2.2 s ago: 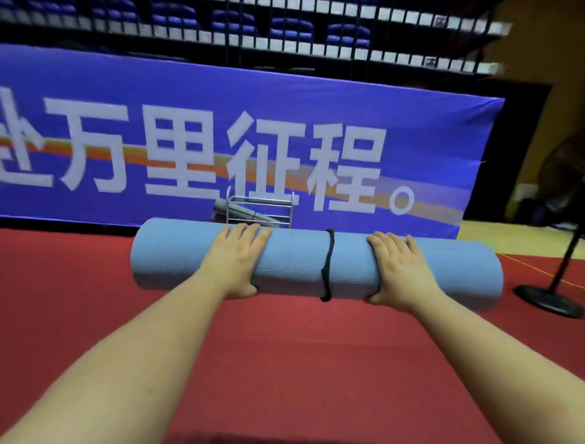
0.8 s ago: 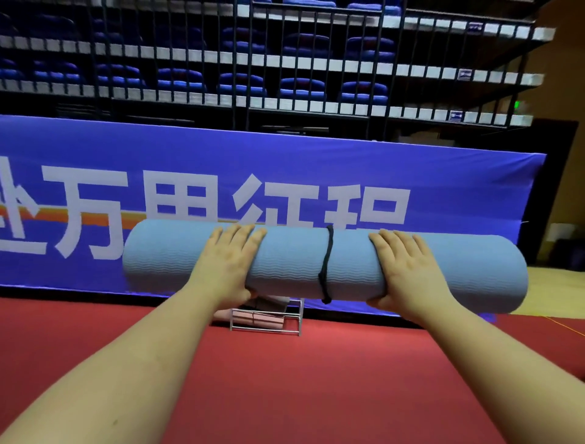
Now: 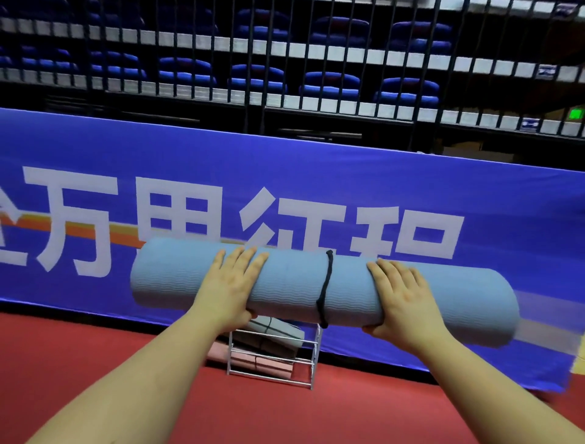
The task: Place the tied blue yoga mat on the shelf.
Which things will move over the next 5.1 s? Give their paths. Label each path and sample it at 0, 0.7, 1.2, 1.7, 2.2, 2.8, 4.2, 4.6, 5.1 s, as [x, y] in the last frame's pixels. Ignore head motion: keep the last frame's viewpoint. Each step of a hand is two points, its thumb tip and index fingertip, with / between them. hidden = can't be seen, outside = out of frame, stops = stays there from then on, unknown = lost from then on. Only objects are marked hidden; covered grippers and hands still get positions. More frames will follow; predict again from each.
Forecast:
blue rolled yoga mat: [322, 288] [278, 239] [280, 241] [279, 268] [278, 278] stops
gray-green rolled yoga mat: [267, 331] [267, 331] [267, 331] [267, 331] [267, 331] [267, 331] [255, 322] [265, 320] [272, 318]
left hand: [242, 335]/[257, 262] [238, 257]/[246, 231] [253, 256]/[258, 236] [257, 282]/[262, 264] [261, 289]/[265, 271] [266, 283]/[265, 269] [247, 319]/[255, 306] [250, 331]/[257, 311] [257, 327]/[262, 307]
right hand: [373, 351]/[375, 274] [295, 263]/[299, 232] [295, 260]/[298, 239] [291, 284]/[295, 266] [295, 294]/[298, 275] [292, 287]/[295, 270] [269, 333]/[276, 316] [280, 335]/[285, 316] [288, 330]/[290, 310]

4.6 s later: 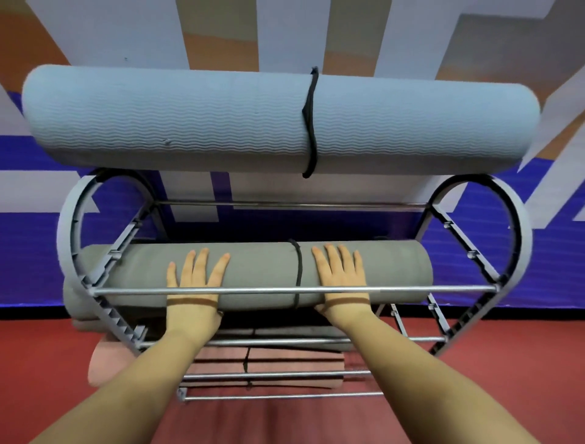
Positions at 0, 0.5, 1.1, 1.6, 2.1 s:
gray-green rolled yoga mat: [256, 275] [277, 264] [278, 272] [284, 270] [291, 268]
left hand: [210, 335]/[221, 261] [233, 310]/[238, 246] [231, 325]/[237, 256] [250, 305]/[252, 244] [258, 290]/[262, 235]
right hand: [317, 330]/[319, 260] [339, 304]/[337, 242] [337, 322]/[338, 254] [353, 331]/[353, 256] [354, 322]/[356, 253]

